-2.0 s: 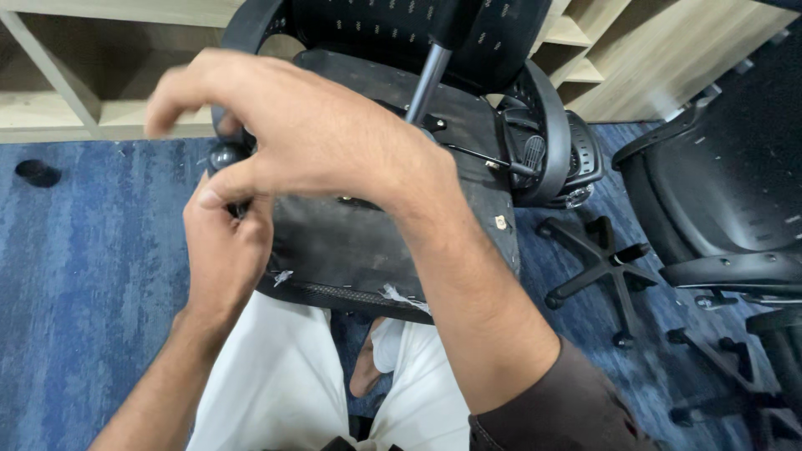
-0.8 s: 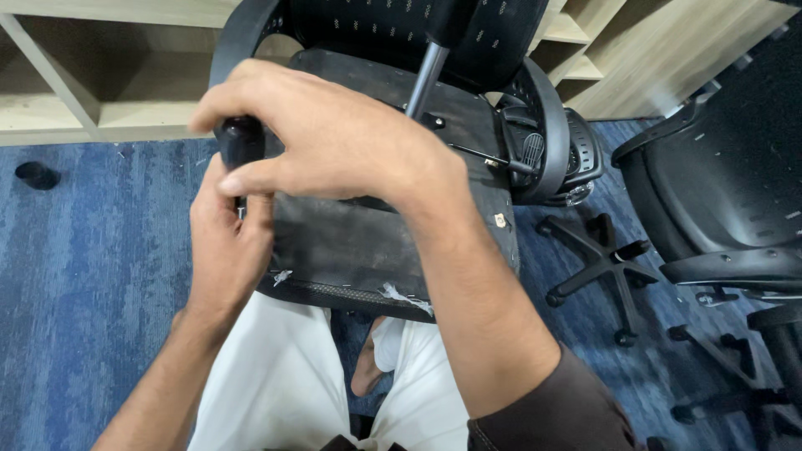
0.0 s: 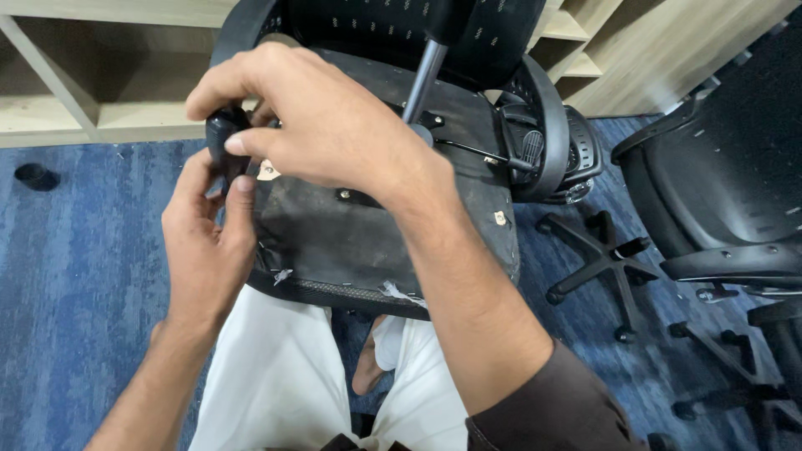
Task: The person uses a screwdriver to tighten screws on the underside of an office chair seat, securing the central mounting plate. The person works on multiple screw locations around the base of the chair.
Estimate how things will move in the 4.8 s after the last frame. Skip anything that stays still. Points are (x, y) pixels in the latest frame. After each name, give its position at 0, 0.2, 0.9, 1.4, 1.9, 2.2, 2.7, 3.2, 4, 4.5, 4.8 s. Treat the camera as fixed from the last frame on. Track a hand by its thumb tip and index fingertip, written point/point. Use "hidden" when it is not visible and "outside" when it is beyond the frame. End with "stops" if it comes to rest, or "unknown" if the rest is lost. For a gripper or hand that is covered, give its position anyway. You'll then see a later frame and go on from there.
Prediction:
black-handled screwdriver: (232, 160) (245, 159) (250, 167) (247, 151) (243, 163) (233, 163) (234, 167) (232, 173) (231, 170) (242, 168) (238, 169)
left hand: (251, 181)/(238, 150) (257, 170)/(212, 138) (260, 186)/(235, 156) (249, 177)/(230, 147) (244, 186)/(233, 155) (236, 182)/(239, 157) (227, 186)/(237, 170) (234, 191)/(213, 169) (230, 183)/(247, 173) (249, 195)/(225, 170) (231, 185)/(243, 175)
right hand: (219, 144)/(179, 93) (223, 140)/(246, 99) (240, 146)/(267, 132) (217, 166)/(200, 104) (218, 155)/(197, 120) (206, 146)/(176, 100) (198, 149)/(189, 108) (196, 162)/(207, 142) (202, 152)/(189, 106) (227, 147)/(252, 121) (215, 154)/(194, 120)

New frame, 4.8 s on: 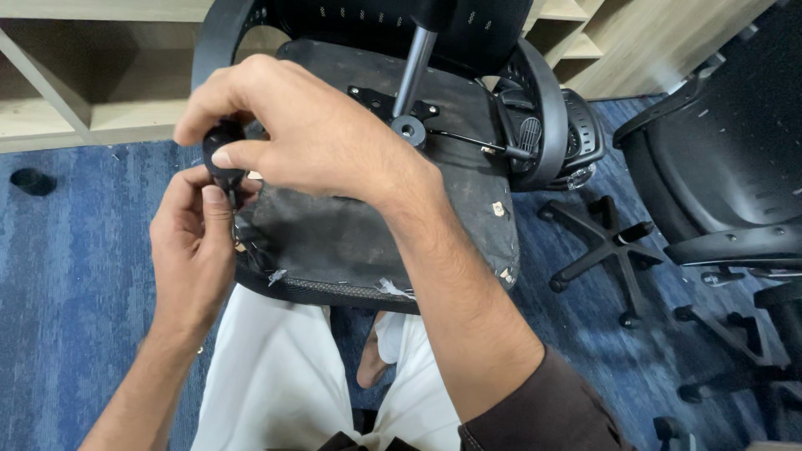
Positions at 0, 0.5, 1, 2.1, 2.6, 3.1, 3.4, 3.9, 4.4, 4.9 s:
black-handled screwdriver: (227, 172) (231, 171) (220, 174) (220, 173) (217, 194) (216, 176) (216, 164) (220, 162) (226, 166) (216, 170)
left hand: (222, 188)/(235, 176) (240, 192)/(234, 175) (227, 186)/(241, 180) (232, 194)/(245, 189) (224, 211)/(254, 227) (245, 216)/(205, 188) (228, 191)/(234, 179) (219, 185)/(239, 177) (218, 189)/(246, 202) (190, 196)/(202, 173)
right hand: (200, 158)/(176, 124) (230, 166)/(193, 127) (195, 156)/(220, 122) (93, 131)/(195, 181) (109, 58)/(180, 148) (129, 61)/(132, 151) (94, 34)/(137, 131) (126, 74)/(214, 166) (142, 83)/(215, 172) (108, 71)/(155, 156)

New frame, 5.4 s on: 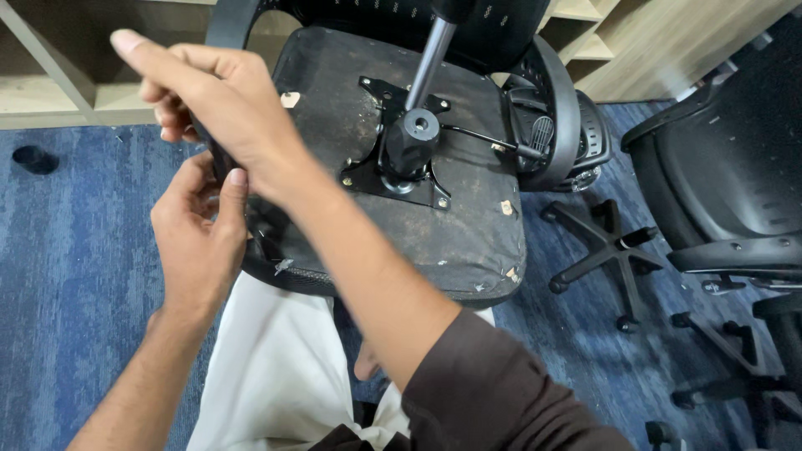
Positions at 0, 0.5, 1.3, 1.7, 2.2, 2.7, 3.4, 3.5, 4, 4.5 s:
black-handled screwdriver: (221, 160) (235, 153) hidden hidden (538, 211) (593, 243) (596, 251) (592, 250) (587, 249) (595, 249)
left hand: (242, 172)/(232, 154) (240, 182)/(251, 175) (247, 186)/(234, 172) (304, 194)/(302, 169) (509, 253)/(511, 243) (553, 285)/(555, 279) (547, 281)/(549, 273) (542, 278)/(544, 273) (539, 281)/(539, 277) (545, 280)/(541, 273)
right hand: (111, 25)/(151, 103) (124, 46)/(224, 144) (182, 19)/(167, 108) (289, 36)/(285, 138) (613, 103)/(558, 178) (681, 151)/(623, 216) (692, 173)/(639, 229) (689, 171)/(637, 228) (673, 170)/(625, 226) (687, 181)/(634, 208)

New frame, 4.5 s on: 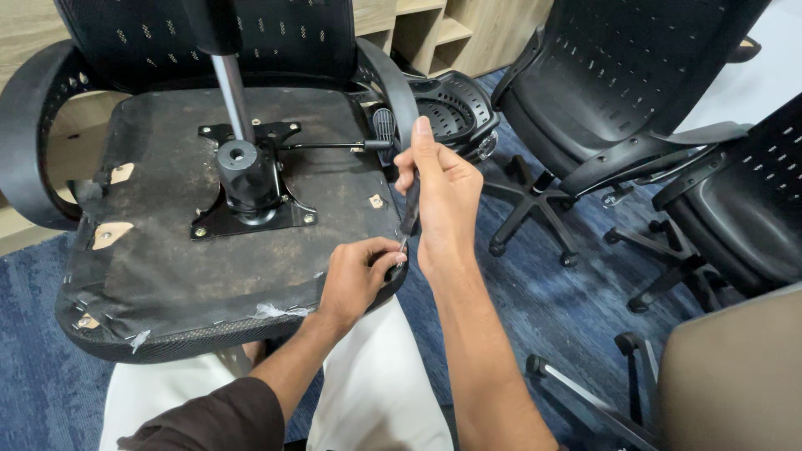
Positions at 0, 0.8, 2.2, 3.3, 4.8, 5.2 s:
black-handled screwdriver: (411, 210) (403, 215) (424, 212) (419, 215) (433, 203) (431, 206)
right hand: (424, 125)/(399, 164) (410, 148)/(400, 151) (432, 181)/(437, 155) (424, 175)/(426, 156) (452, 169)/(450, 148) (449, 173)/(441, 151)

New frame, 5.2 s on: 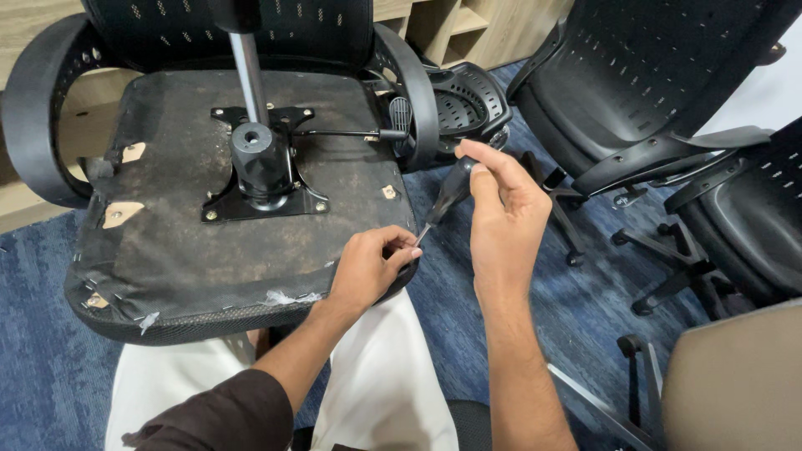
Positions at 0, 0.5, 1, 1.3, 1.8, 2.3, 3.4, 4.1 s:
right hand: (471, 162)/(463, 140) (466, 171)/(474, 149) (457, 172)/(466, 149) (459, 168)/(459, 145) (449, 160)/(454, 140) (470, 156)/(470, 131) (447, 159)/(451, 140) (441, 150)/(443, 133)

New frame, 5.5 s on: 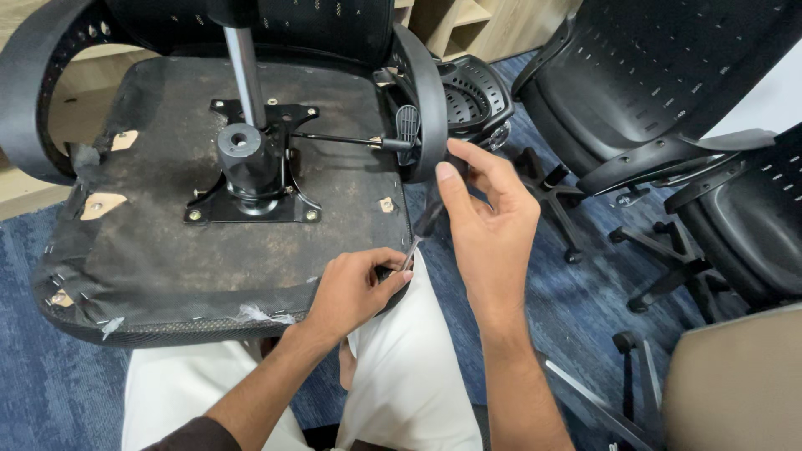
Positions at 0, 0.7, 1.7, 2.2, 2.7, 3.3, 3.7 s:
left hand: (407, 277)/(407, 264) (407, 274)/(409, 261) (406, 276)/(404, 263) (406, 276)/(404, 264) (405, 275)/(403, 263) (429, 270)/(422, 231) (442, 252)/(418, 225)
right hand: (442, 170)/(448, 142) (441, 173)/(446, 149) (444, 184)/(445, 162) (437, 187)/(440, 157) (456, 200)/(441, 170) (448, 187)/(451, 162) (444, 185)/(448, 154)

